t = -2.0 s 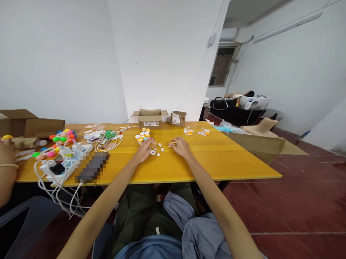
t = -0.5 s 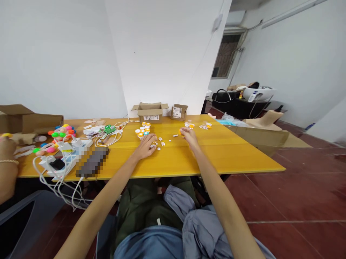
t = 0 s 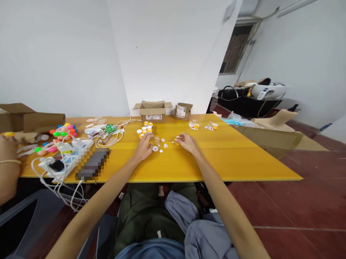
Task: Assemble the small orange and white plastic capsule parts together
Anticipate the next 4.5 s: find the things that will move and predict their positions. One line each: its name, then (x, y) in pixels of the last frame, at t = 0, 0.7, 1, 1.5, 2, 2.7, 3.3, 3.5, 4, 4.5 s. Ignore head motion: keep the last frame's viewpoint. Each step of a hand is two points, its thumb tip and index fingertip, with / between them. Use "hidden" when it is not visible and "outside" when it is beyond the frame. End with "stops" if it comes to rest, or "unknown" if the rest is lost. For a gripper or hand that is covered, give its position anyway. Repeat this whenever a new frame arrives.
large white round plastic base: (155, 148) (155, 148) (156, 149) (152, 141) (152, 148) (154, 149) (151, 151) (150, 151) (147, 153) (151, 153)
left hand: (150, 145)/(156, 138) (151, 150)/(157, 141) (153, 150)/(155, 143) (152, 143)/(152, 146) (149, 155)/(154, 151) (152, 153)/(156, 155) (154, 154)/(160, 150) (154, 154)/(160, 150) (150, 158)/(152, 154) (155, 155)/(155, 153)
right hand: (175, 140)/(176, 138) (176, 139)/(175, 142) (174, 138)/(174, 142) (173, 141)/(170, 144) (172, 143)/(170, 146) (181, 146)/(177, 147) (177, 152)/(173, 151) (175, 152)/(171, 151) (162, 153)/(159, 155) (171, 154)/(167, 154)

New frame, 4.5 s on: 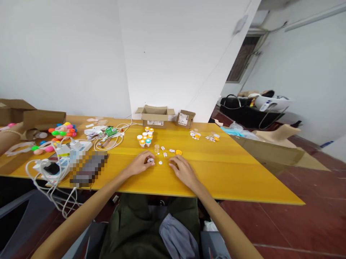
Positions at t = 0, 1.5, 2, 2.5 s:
large white round plastic base: (151, 161) (152, 163) (161, 162) (160, 163)
left hand: (154, 163)/(155, 161) (154, 166)/(154, 165) (162, 163)/(163, 161) (161, 165)/(164, 162)
right hand: (171, 163)/(167, 163) (174, 154)/(171, 157) (173, 159)/(170, 162) (169, 159)/(168, 163)

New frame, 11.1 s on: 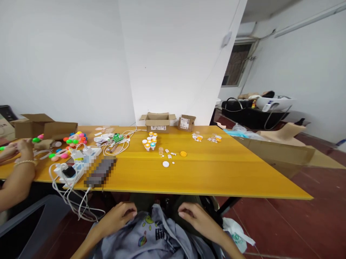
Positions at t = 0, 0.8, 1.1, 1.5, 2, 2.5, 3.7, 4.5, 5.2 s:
left hand: (137, 212)/(136, 218) (166, 166)/(164, 160) (166, 167)/(166, 165) (166, 167)/(166, 164) (157, 159)/(160, 156) (160, 157)/(164, 159) (164, 158)/(166, 161) (162, 159)/(164, 158) (161, 158)/(164, 158)
right hand: (179, 213)/(177, 215) (172, 161)/(170, 162) (173, 162)/(170, 165) (173, 161)/(170, 164) (174, 160)/(173, 164) (173, 159)/(172, 162) (164, 165)/(163, 163) (162, 161)/(160, 158) (162, 161)/(161, 158)

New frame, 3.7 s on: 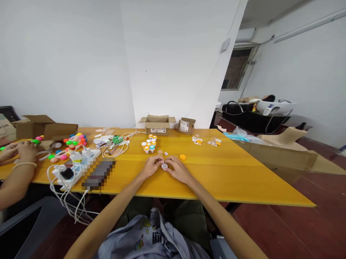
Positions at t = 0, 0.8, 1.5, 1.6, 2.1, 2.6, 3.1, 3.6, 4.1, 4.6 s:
right hand: (164, 168)/(162, 166) (161, 164)/(159, 161) (161, 164)/(160, 161) (161, 164)/(160, 161) (162, 163)/(160, 159) (171, 162)/(168, 164) (169, 161)/(167, 164) (164, 161)/(162, 164) stops

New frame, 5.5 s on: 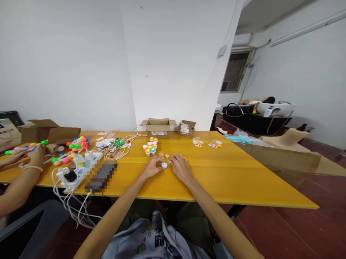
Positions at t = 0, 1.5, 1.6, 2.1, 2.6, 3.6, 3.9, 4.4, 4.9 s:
left hand: (165, 168)/(165, 164) (164, 163)/(166, 166) (164, 163)/(165, 166) (163, 163)/(165, 167) (162, 162)/(165, 164) (161, 163)/(164, 165) (162, 162)/(164, 165) (162, 163)/(164, 165) (160, 159)/(162, 160)
right hand: (171, 161)/(167, 163) (164, 167)/(163, 165) (164, 167)/(163, 165) (163, 166)/(163, 165) (163, 166)/(162, 164) (163, 165)/(162, 164) (168, 160)/(165, 160) (172, 160)/(170, 161) (174, 158)/(172, 160)

